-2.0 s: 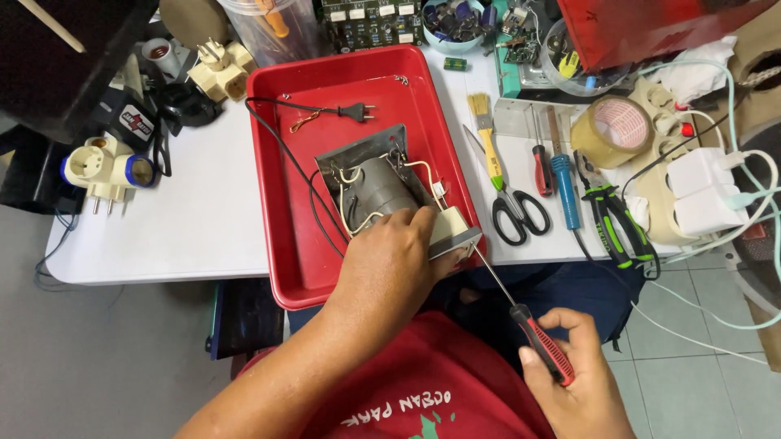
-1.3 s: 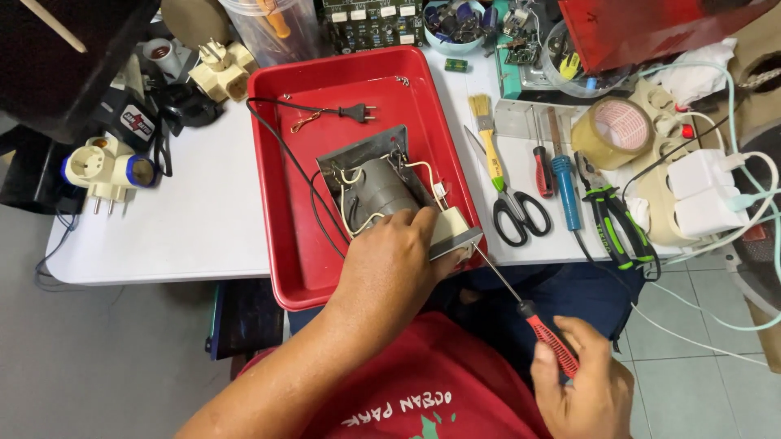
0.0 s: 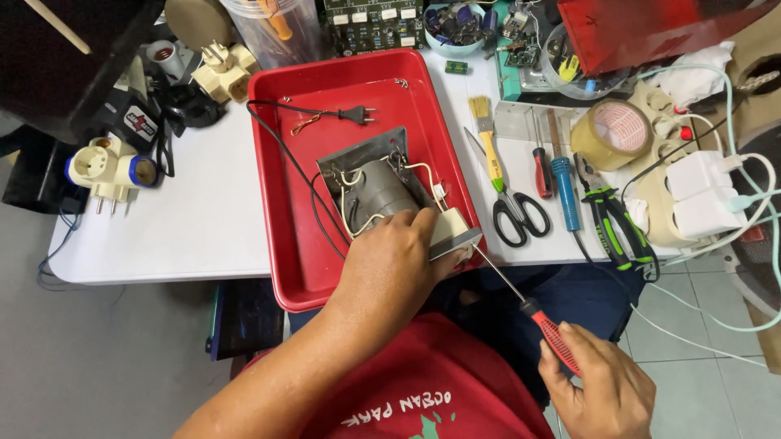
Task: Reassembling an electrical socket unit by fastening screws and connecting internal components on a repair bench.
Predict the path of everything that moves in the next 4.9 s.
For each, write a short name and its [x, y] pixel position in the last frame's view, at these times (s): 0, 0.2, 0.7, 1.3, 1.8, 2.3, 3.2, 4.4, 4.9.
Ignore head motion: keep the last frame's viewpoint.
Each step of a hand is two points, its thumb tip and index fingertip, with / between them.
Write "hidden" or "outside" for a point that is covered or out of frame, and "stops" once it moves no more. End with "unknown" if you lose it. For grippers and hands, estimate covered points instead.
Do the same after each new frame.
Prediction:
long screwdriver with red and black handle: [533, 310] [528, 314] [529, 314] [554, 329] [476, 352] [472, 353] [476, 353] [482, 354] [480, 348]
left hand: [462, 253]/[428, 235] [461, 255]/[428, 231] [464, 257]/[427, 235] [433, 227]/[412, 227] [399, 308]/[378, 249] [411, 298]/[385, 249] [410, 293]/[387, 251] [415, 296]/[392, 253] [418, 296]/[397, 249]
right hand: [544, 339]/[567, 327] [535, 347]/[566, 332] [538, 348]/[564, 330] [568, 361]/[592, 343] [488, 389]/[508, 366] [481, 390]/[503, 370] [488, 389]/[508, 369] [503, 389]/[527, 350] [501, 376]/[493, 349]

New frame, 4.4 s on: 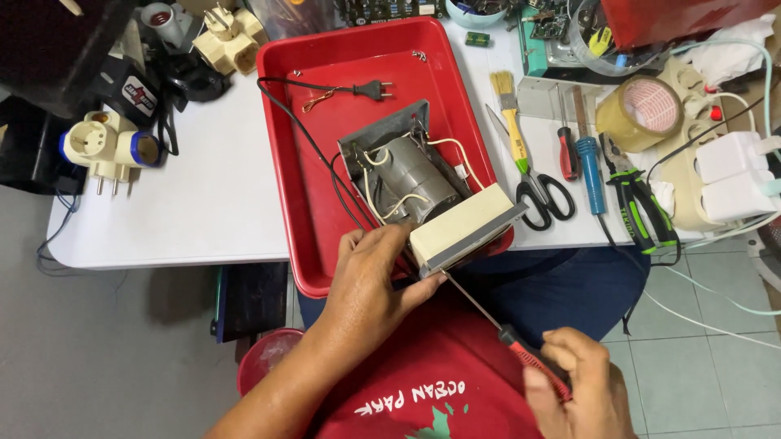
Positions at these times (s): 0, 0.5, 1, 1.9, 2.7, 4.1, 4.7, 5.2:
right hand: [533, 373]/[554, 333] [536, 361]/[528, 335] [528, 361]/[524, 350] [519, 360]/[532, 343] [521, 368]/[516, 351] [522, 355]/[536, 338] [548, 346]/[511, 370] [523, 358]/[534, 346]

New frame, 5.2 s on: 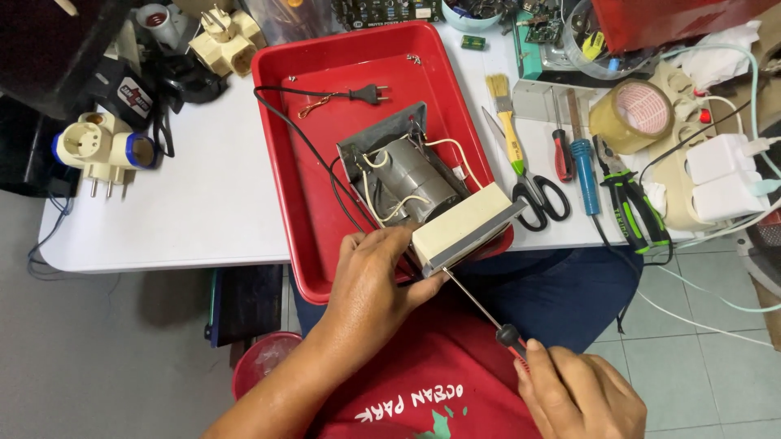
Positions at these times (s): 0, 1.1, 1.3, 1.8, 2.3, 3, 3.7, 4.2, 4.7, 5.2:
long screwdriver with red and black handle: [508, 335] [509, 325] [501, 328] [485, 320] [486, 320] [487, 322] [490, 322] [487, 324] [498, 327] [563, 282]
grey and cream socket unit with power cord: [421, 189] [422, 186] [420, 186] [414, 179] [413, 177] [414, 176] [414, 176] [416, 176] [417, 176] [419, 169]
left hand: [445, 282]/[424, 235] [443, 274]/[426, 226] [442, 271]/[425, 223] [433, 259]/[416, 219] [434, 260]/[417, 216] [434, 263]/[418, 218] [434, 261]/[419, 216] [436, 262]/[420, 218] [438, 263]/[419, 214] [483, 248]/[462, 166]
right hand: [522, 357]/[533, 345] [521, 343]/[522, 318] [507, 344]/[521, 319] [491, 344]/[503, 319] [490, 341]/[503, 320] [491, 345]/[506, 322] [497, 341]/[509, 323] [491, 349]/[507, 327] [510, 349]/[521, 329] [567, 303]/[580, 287]

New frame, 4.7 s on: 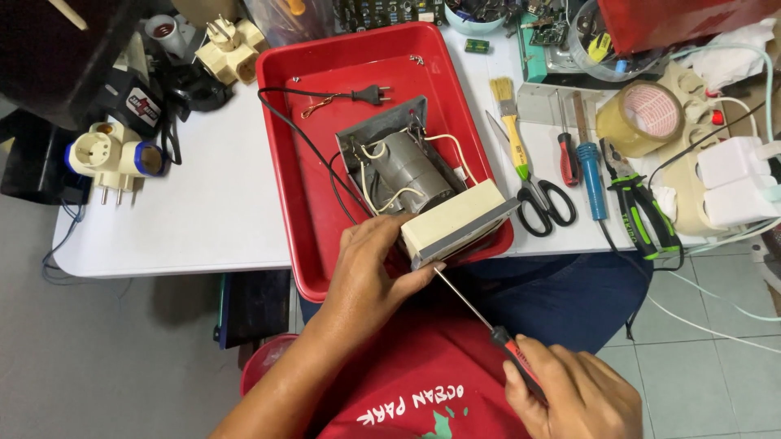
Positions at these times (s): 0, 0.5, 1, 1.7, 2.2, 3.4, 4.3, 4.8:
long screwdriver with red and black handle: [500, 337] [567, 289] [559, 285] [561, 283] [563, 284] [556, 287] [562, 289] [689, 268]
left hand: [440, 271]/[421, 221] [485, 256]/[462, 174] [496, 236]/[471, 183] [499, 223]/[460, 202] [503, 223]/[459, 206] [500, 225]/[462, 209] [499, 226]/[460, 204] [455, 183]/[405, 141]
right hand: [511, 359]/[524, 338] [572, 311]/[585, 296] [565, 304]/[576, 288] [566, 304]/[579, 288] [569, 303]/[578, 285] [566, 316]/[574, 299] [572, 321]/[581, 299] [672, 298]/[661, 275]

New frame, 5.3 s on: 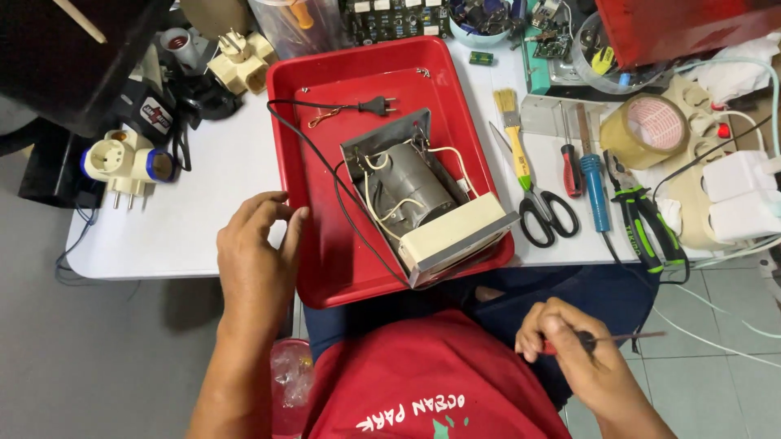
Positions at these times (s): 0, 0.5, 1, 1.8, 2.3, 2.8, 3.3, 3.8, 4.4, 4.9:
long screwdriver with red and black handle: [585, 341] [584, 315] [503, 242] [483, 236] [467, 214] [454, 214] [431, 184] [435, 161] [447, 235] [453, 232]
grey and cream socket unit with power cord: [421, 199] [421, 199] [421, 198] [421, 198] [414, 193] [407, 193] [408, 183] [411, 179] [406, 197] [407, 206]
left hand: [302, 210]/[291, 216] [326, 220]/[319, 223] [339, 211]/[333, 207] [342, 179]/[326, 175] [339, 188]/[322, 177] [415, 290]/[372, 222] [395, 261]/[367, 207] [401, 252]/[370, 193] [406, 283]/[383, 229] [398, 295]/[380, 244]
right hand: [549, 315]/[545, 350] [541, 292]/[521, 277] [472, 274]/[450, 204] [476, 265]/[469, 226] [474, 242]/[460, 214] [460, 238]/[449, 211] [432, 227]/[421, 172] [429, 207]/[426, 166] [446, 261]/[435, 214] [420, 261]/[424, 215]

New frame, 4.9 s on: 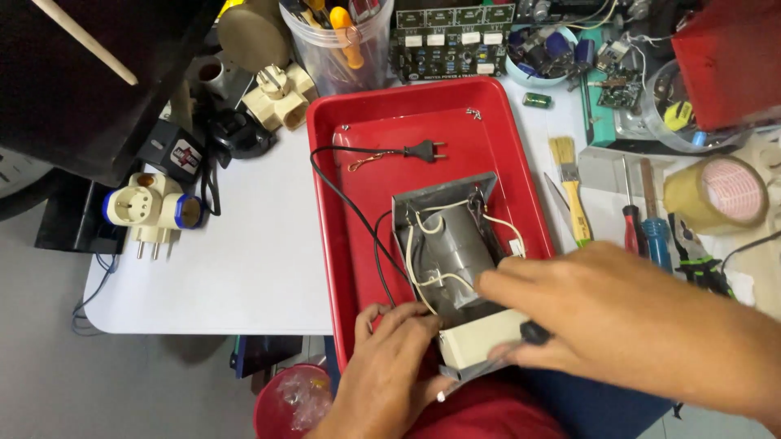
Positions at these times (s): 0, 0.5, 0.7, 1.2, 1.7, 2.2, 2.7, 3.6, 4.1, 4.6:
long screwdriver with red and black handle: [532, 333] [380, 129] [368, 134] [368, 141] [594, 98] [674, 373] [608, 353] [624, 409] outside outside
grey and cream socket unit with power cord: [464, 274] [476, 280] [478, 280] [478, 286] [482, 270] [499, 308] [491, 301] [483, 296] [491, 300] [504, 303]
small silver screw: hidden hidden hidden hidden hidden hidden hidden [598, 373] [565, 411] [554, 413]
left hand: [456, 382]/[440, 325] [455, 376]/[440, 333] [446, 344]/[441, 331] [461, 375]/[444, 331] [479, 371]/[444, 313] [497, 400]/[460, 350] [499, 396]/[465, 352] [491, 395]/[470, 346] [500, 395]/[464, 336] [506, 373]/[471, 315]
right hand: [493, 360]/[498, 307] [373, 132]/[372, 130] [365, 135]/[370, 135] [370, 147]/[367, 131] [534, 89]/[536, 83] [640, 340]/[643, 334] [590, 325]/[591, 322] [594, 375]/[600, 363] [567, 414]/[570, 406] [552, 419]/[555, 414]

